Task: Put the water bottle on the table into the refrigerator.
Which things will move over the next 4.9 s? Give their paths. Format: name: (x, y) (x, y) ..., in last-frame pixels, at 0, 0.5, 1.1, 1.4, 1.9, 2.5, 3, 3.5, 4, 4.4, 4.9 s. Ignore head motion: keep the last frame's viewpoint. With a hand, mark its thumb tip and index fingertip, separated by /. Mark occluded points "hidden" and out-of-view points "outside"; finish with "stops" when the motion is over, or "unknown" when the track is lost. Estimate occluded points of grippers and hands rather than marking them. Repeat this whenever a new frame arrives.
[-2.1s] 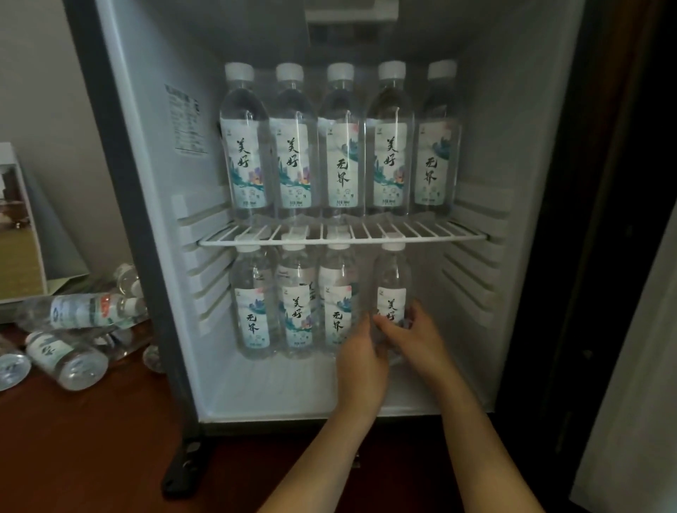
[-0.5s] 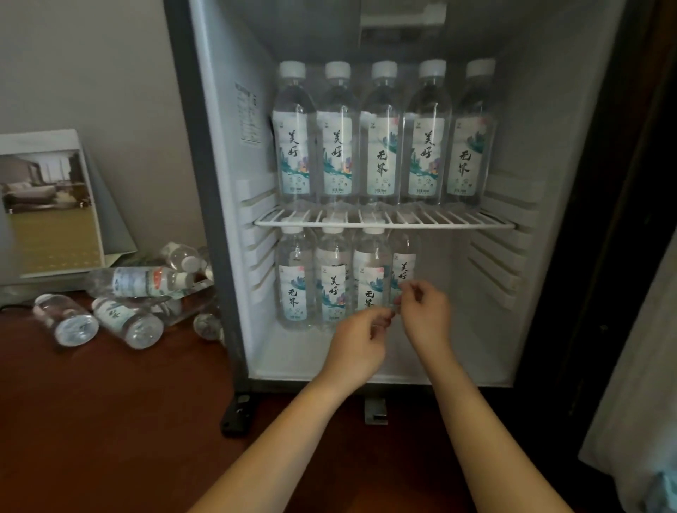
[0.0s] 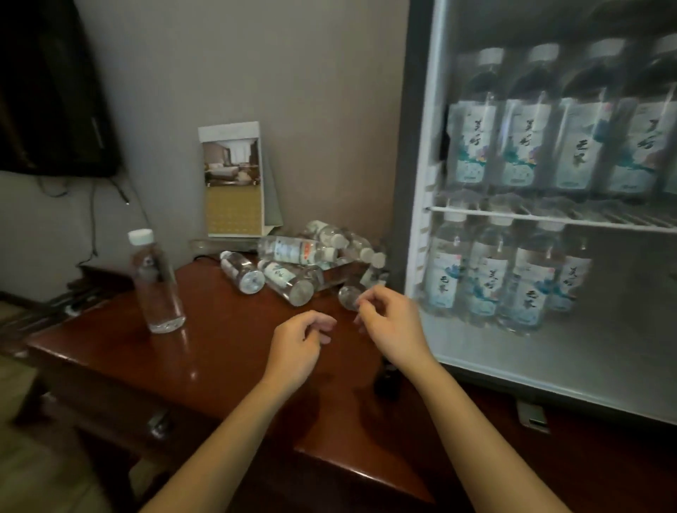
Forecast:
clear water bottle with white and teal label: (157, 283) (153, 279) (238, 292) (274, 314) (356, 348) (545, 358) (618, 318) (590, 290) (587, 284) (585, 286) (576, 289)
left hand: (311, 332)/(337, 326) (187, 304)/(133, 301) (252, 331)/(249, 309) (283, 359)/(286, 328) (360, 397)/(362, 357) (543, 411)/(529, 366) (626, 365)/(619, 322) (567, 336)/(565, 299) (569, 333)/(568, 291) (566, 336)/(567, 292) (484, 297)/(497, 288)
right hand: (359, 303)/(353, 310) (275, 322)/(267, 326) (272, 325)/(273, 308) (253, 343)/(276, 300) (327, 383)/(349, 331) (513, 385)/(524, 344) (592, 343)/(610, 309) (572, 308)/(586, 288) (571, 311)/(580, 289) (570, 309)/(582, 291) (554, 283)/(544, 294)

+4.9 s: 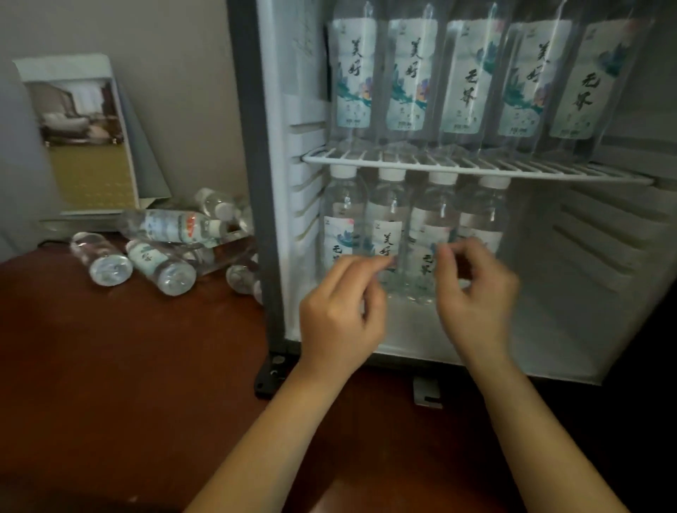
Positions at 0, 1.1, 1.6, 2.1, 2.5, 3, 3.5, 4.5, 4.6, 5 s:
clear water bottle with white and teal label: (161, 265) (157, 266) (166, 295) (161, 331) (175, 339) (168, 350) (124, 343) (138, 336) (137, 336) (136, 344)
clear water bottle with white and teal label: (100, 258) (100, 258) (100, 258) (100, 258) (100, 258) outside outside (45, 287) (26, 289) (2, 288)
left hand: (365, 268)/(382, 255) (115, 295)/(119, 280) (110, 302)/(112, 287) (83, 323)/(94, 312) (141, 332)/(144, 327) outside outside (27, 325)/(26, 316) (20, 333)/(10, 315) (41, 331)/(12, 319)
right hand: (441, 244)/(433, 258) (147, 285)/(183, 258) (161, 322)/(197, 292) (159, 366)/(194, 320) (163, 380)/(211, 344) (161, 392)/(205, 349) (126, 380)/(154, 340) (129, 372)/(172, 342) (128, 373)/(170, 342) (128, 386)/(171, 346)

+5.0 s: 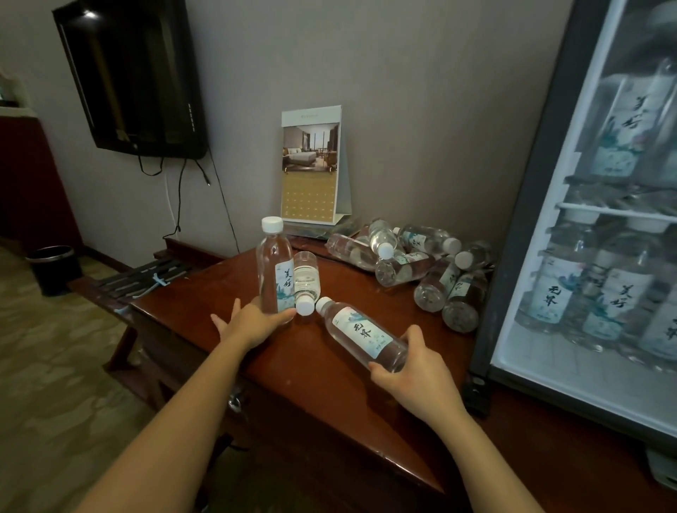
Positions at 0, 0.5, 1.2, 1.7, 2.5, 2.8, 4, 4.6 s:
clear water bottle with white and teal label: (361, 333) (403, 356) (605, 374) outside outside outside outside outside
left hand: (295, 306)/(272, 293) (333, 325)/(311, 309) (639, 417)/(598, 319) outside outside outside outside outside
right hand: (365, 365)/(394, 343) (411, 372)/(441, 371) (620, 447)/(625, 384) outside outside outside outside outside

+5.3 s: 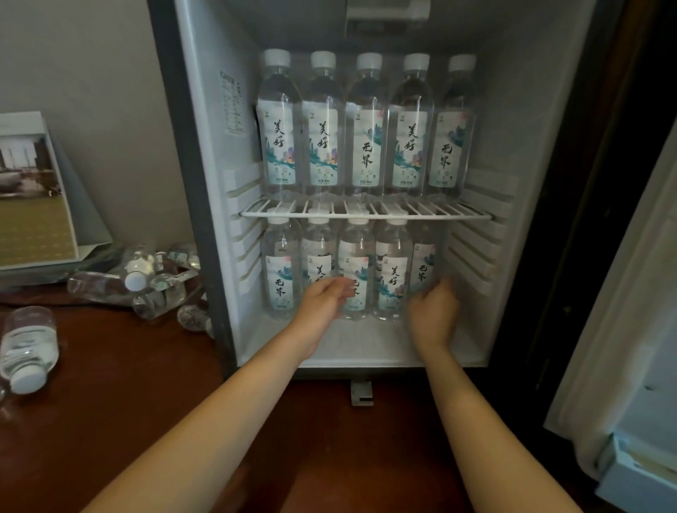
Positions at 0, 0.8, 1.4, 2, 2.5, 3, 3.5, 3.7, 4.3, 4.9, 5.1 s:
clear water bottle with white and teal label: hidden (203, 310) (218, 296) (203, 307) (196, 332) (150, 428) (205, 413) (313, 349) (444, 289) (442, 272) (442, 268)
left hand: (344, 279)/(356, 280) (121, 351)/(121, 329) (160, 318)/(162, 300) (151, 327)/(161, 320) (199, 324)/(198, 349) (183, 401)/(185, 412) (237, 446)/(235, 383) (334, 388)/(318, 323) (446, 317)/(421, 275) (420, 297)/(424, 306) (430, 293)/(428, 288)
right hand: (430, 289)/(436, 285) (151, 360)/(155, 319) (202, 337)/(207, 312) (198, 332)/(210, 312) (190, 418)/(201, 369) (180, 446)/(170, 402) (237, 430)/(232, 361) (324, 372)/(337, 324) (451, 312)/(461, 283) (430, 300)/(446, 273) (423, 296)/(441, 272)

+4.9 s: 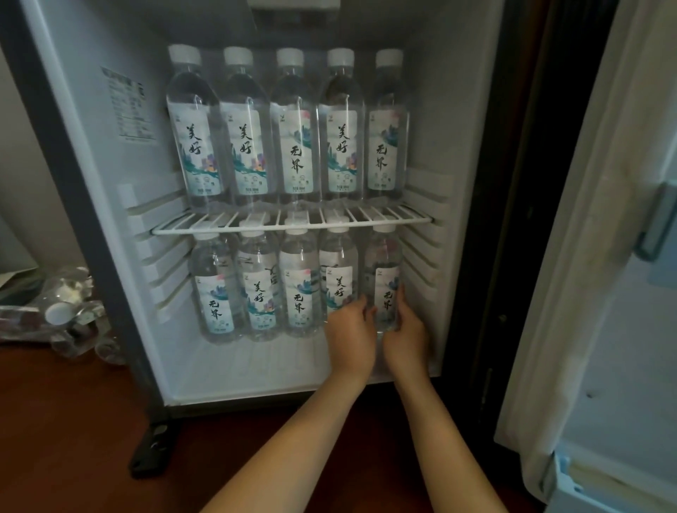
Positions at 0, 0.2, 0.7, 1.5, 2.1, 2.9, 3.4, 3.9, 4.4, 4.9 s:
clear water bottle with white, teal and orange label: outside outside outside outside outside (6, 398) (32, 391) (39, 426) (263, 267) hidden
left hand: (369, 307)/(373, 316) (375, 304)/(376, 297) (367, 318)/(378, 293) outside outside (21, 458)/outside (65, 434)/(40, 400) (58, 491)/(43, 441) (277, 362)/(260, 293) unknown
right hand: (380, 310)/(395, 279) (372, 306)/(390, 279) (383, 306)/(391, 282) (36, 465)/outside outside outside outside/(17, 322) (45, 472)/(60, 432) (254, 347)/(255, 282) unknown

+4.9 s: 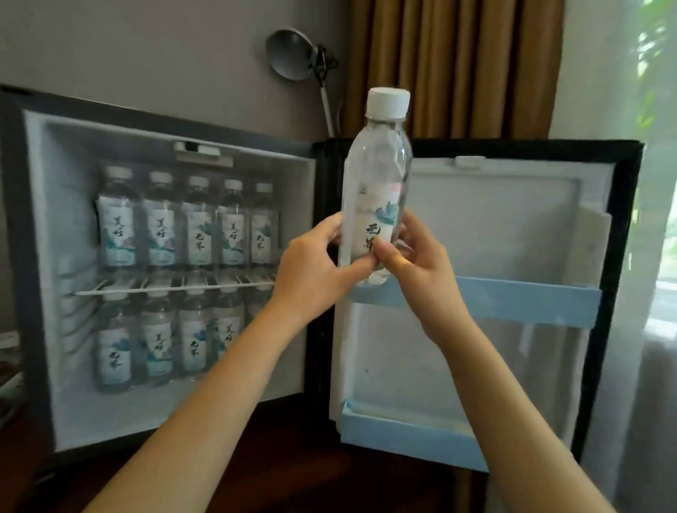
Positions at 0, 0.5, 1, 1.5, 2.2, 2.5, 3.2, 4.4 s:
clear water bottle with white, teal and orange label: (376, 188) (401, 191) (409, 198) (400, 222) (394, 225) hidden hidden hidden
left hand: (389, 253)/(370, 215) (417, 228)/(393, 208) (413, 230)/(379, 189) (398, 248)/(380, 227) (250, 293)/(257, 284) (11, 447)/(28, 432) outside outside
right hand: (376, 242)/(371, 210) (406, 213)/(409, 189) (407, 224)/(409, 199) (395, 228)/(401, 212) (294, 273)/(293, 259) (38, 385)/(36, 385) outside outside

